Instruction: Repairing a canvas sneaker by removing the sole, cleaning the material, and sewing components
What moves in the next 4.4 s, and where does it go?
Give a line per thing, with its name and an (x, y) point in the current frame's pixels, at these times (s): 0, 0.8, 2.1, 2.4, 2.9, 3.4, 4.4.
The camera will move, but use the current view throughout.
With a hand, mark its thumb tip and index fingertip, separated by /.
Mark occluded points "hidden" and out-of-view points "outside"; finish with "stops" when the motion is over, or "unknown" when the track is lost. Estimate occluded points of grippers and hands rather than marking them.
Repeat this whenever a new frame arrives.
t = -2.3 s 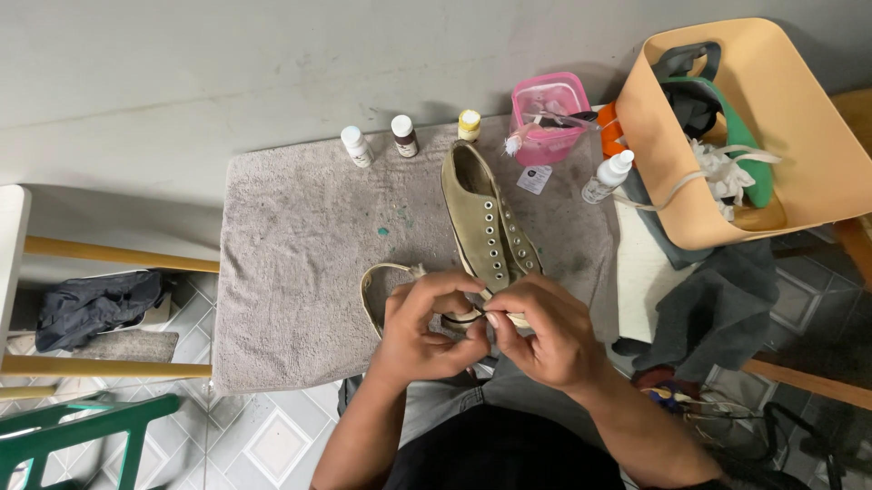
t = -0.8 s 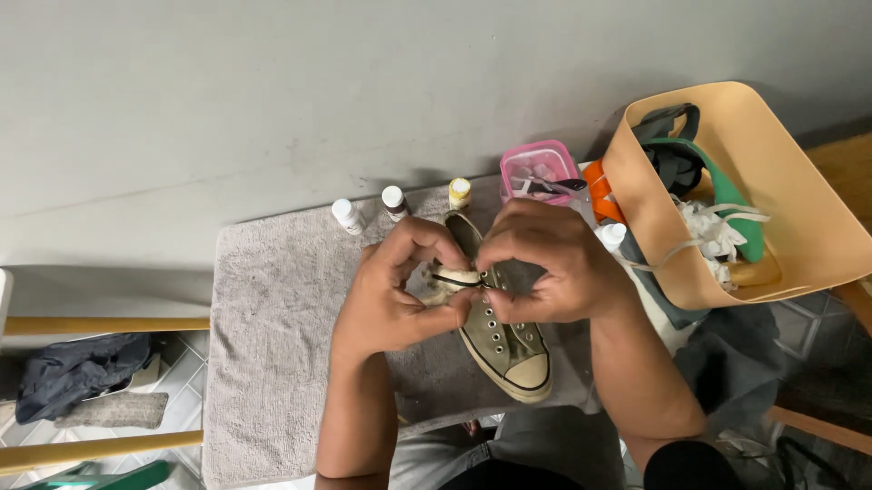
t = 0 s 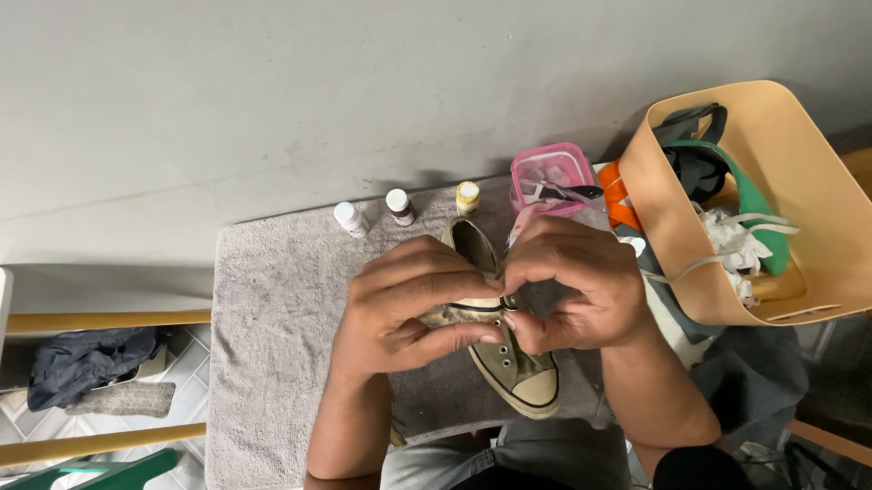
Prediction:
long beige rubber sole strip: (443, 316) (445, 302) (456, 285) (455, 285) (452, 292) (371, 357) (451, 303)
black rubber heel logo patch: (480, 306) (465, 291) (470, 276) hidden hidden hidden (483, 306)
left hand: (505, 336)/(501, 295) (488, 292)/(483, 275) (474, 283)/(469, 273) (474, 278)/(466, 278) (453, 285)/(460, 311) (469, 296)/(483, 308) (455, 318)/(465, 310)
right hand: (488, 309)/(498, 289) (495, 280)/(492, 285) (483, 266)/(493, 269) (474, 270)/(472, 260) (480, 282)/(481, 262) (501, 283)/(491, 276) (486, 321)/(481, 277)

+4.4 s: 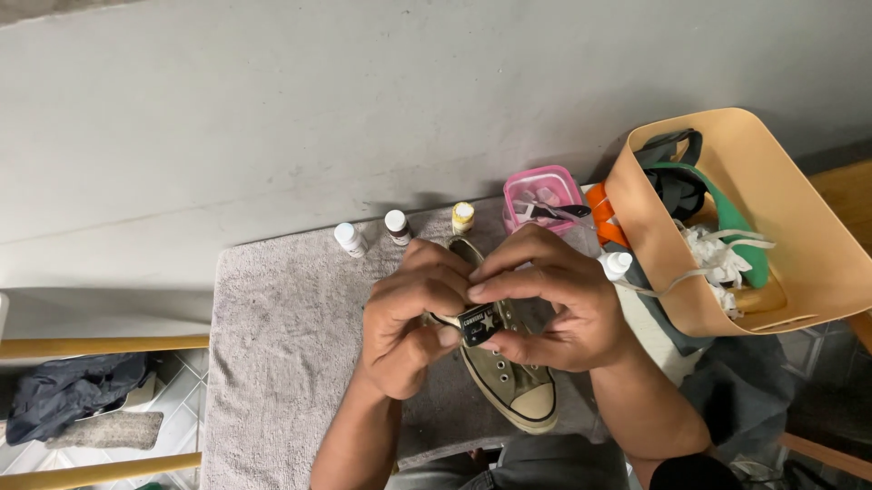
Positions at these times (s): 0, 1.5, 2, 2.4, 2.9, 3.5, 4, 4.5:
long beige rubber sole strip: (447, 321) (419, 404) (424, 404) (430, 404) (431, 404) (428, 404) (443, 402) (438, 409)
black rubber heel logo patch: (477, 324) (488, 292) (500, 288) (498, 289) (492, 294) (501, 285) (496, 280) (495, 287)
left hand: (451, 335)/(461, 328) (491, 328)/(486, 294) (495, 314)/(502, 303) (490, 312)/(496, 304) (484, 291)/(488, 291) (495, 302)/(497, 298) (492, 295)/(488, 290) (482, 306)/(482, 293)
right hand: (480, 337)/(475, 296) (495, 329)/(504, 319) (498, 315)/(499, 315) (497, 312)/(498, 312) (491, 306)/(490, 308) (501, 309)/(503, 305) (494, 293)/(501, 301) (496, 299)/(502, 304)

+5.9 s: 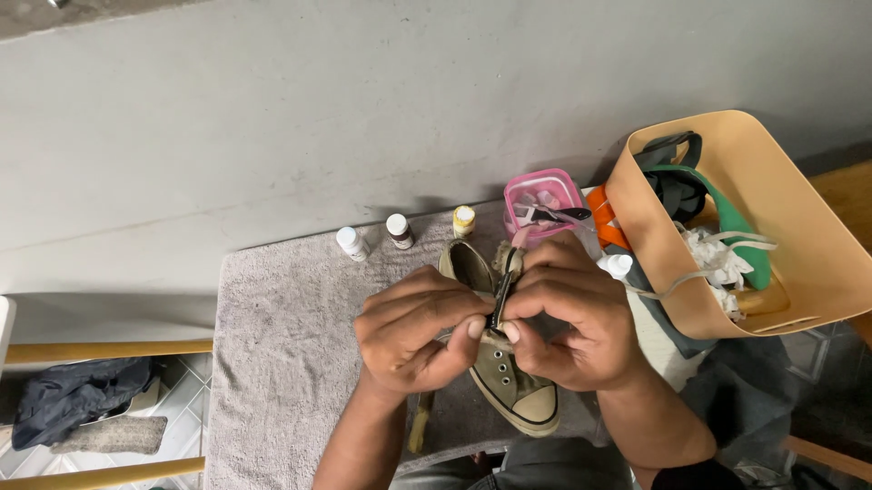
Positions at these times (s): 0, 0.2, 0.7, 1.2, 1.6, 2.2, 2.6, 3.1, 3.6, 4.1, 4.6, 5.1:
long beige rubber sole strip: (422, 412) (422, 412) (418, 412) (420, 412) (416, 413) (429, 415) (433, 411) (430, 405) (433, 411) (442, 409) (440, 411) (435, 412)
black rubber heel logo patch: (499, 302) (500, 298) (506, 295) (499, 294) (498, 286) (511, 288) (503, 284) (496, 281) (497, 301) (493, 296) (489, 307) (485, 317)
left hand: (487, 319)/(487, 306) (504, 323)/(490, 301) (488, 317)/(489, 317) (482, 308)/(479, 312) (481, 302)/(480, 306) (494, 313)/(492, 309) (489, 307)/(492, 307) (476, 307)/(482, 309) (473, 323)/(477, 326) (501, 307)/(495, 279) (485, 306)/(481, 290) (483, 321)/(474, 287)
right hand: (506, 318)/(511, 323) (502, 316)/(509, 317) (511, 322)/(513, 326) (500, 317)/(504, 320) (507, 311)/(509, 316) (508, 313)/(519, 322) (495, 308)/(509, 307) (507, 297)/(509, 309) (517, 313)/(538, 327) (482, 313)/(519, 328) (509, 295)/(538, 322) (504, 315)/(541, 325)

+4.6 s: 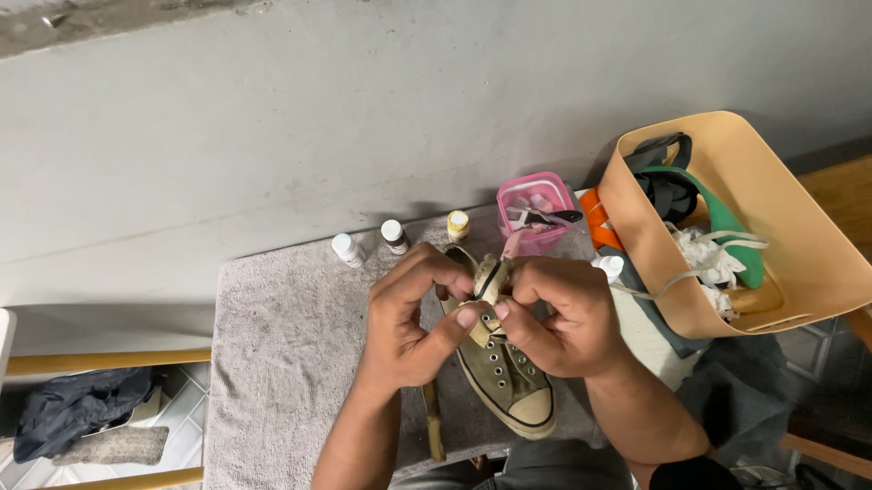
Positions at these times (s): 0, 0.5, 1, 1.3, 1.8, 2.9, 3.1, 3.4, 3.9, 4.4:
long beige rubber sole strip: (432, 411) (427, 412) (425, 412) (432, 412) (435, 416) (487, 331) (494, 335) (412, 444) (416, 440) (415, 436)
black rubber heel logo patch: (480, 308) (474, 318) (476, 312) (486, 308) (490, 340) (510, 378) (513, 375) (499, 372) (493, 384) (468, 408)
left hand: (475, 307)/(472, 291) (473, 321)/(464, 289) (479, 334)/(462, 299) (493, 329)/(475, 302) (485, 348)/(482, 339) (481, 372)/(503, 373) (472, 364)/(503, 367) (489, 372)/(498, 359) (482, 396)/(491, 385) (453, 414)/(450, 414)
right hand: (498, 296)/(528, 322) (492, 315)/(529, 324) (497, 312)/(518, 304) (495, 308)/(515, 302) (516, 345)/(489, 317) (530, 385)/(507, 355) (516, 396)/(514, 360) (498, 380)/(518, 364) (504, 391)/(506, 375) (525, 392)/(518, 377)

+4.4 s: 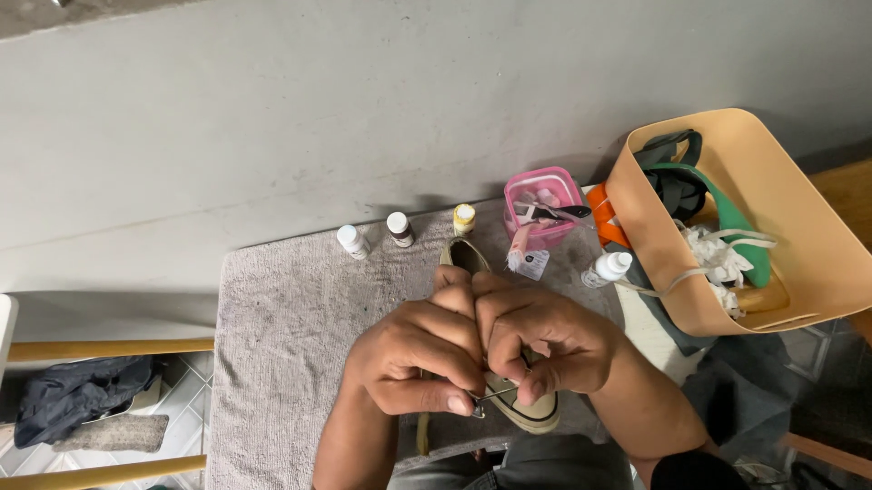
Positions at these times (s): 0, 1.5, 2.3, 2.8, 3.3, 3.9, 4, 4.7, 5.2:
long beige rubber sole strip: (422, 431) (429, 397) (451, 422) (440, 376) (440, 327) (347, 329) stops
black rubber heel logo patch: (478, 404) (462, 286) (440, 262) (341, 238) (420, 273) (471, 288) (477, 290) (508, 327) (497, 323)
left hand: (463, 411)/(458, 411) (477, 299)/(471, 305) (435, 265)/(450, 281) (354, 239)/(359, 253) (440, 284)/(429, 275) (487, 307)/(462, 264) (487, 306)/(470, 270) (505, 368)/(489, 302) (509, 357)/(482, 313)
right hand: (539, 390)/(527, 374) (478, 315)/(494, 310) (479, 326)/(464, 324) (476, 327)/(459, 324) (522, 298)/(510, 274) (506, 305)/(501, 283) (507, 301)/(503, 284) (533, 332)/(536, 323) (552, 346)/(545, 322)

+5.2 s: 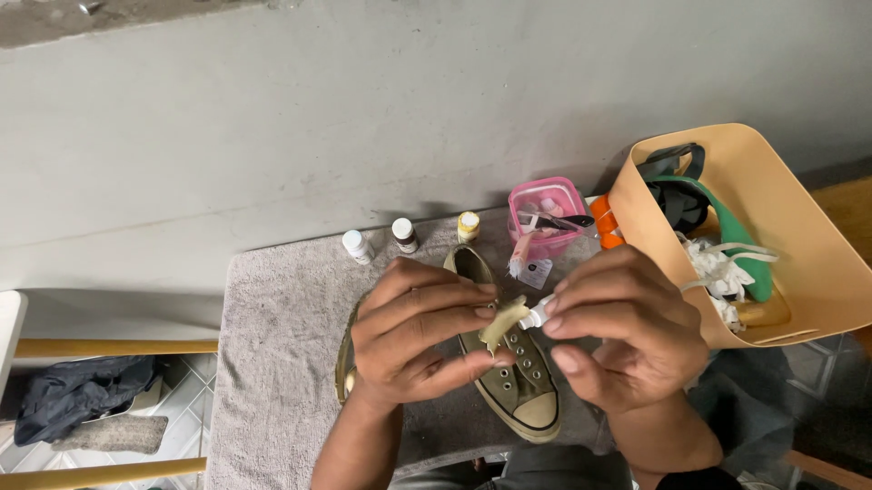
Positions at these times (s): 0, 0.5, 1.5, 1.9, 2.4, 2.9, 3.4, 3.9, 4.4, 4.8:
black rubber heel logo patch: (503, 324) (507, 340) (507, 342) (511, 342) (513, 338) (512, 319) (512, 310) (519, 302) stops
left hand: (514, 358)/(488, 314) (510, 348)/(503, 317) (515, 350)/(500, 318) (518, 348)/(504, 319) (526, 368)/(505, 316) (505, 340)/(503, 316) (498, 320)/(504, 310) (509, 331)/(504, 304) (501, 323)/(499, 298) (501, 327)/(482, 299)
right hand: (556, 347)/(549, 324) (513, 341)/(514, 332) (514, 347)/(513, 335) (515, 344)/(518, 338) (523, 342)/(525, 339) (515, 335)/(519, 329) (513, 323)/(517, 322) (517, 327)/(517, 322) (519, 324)/(517, 317) (513, 323)/(519, 312)

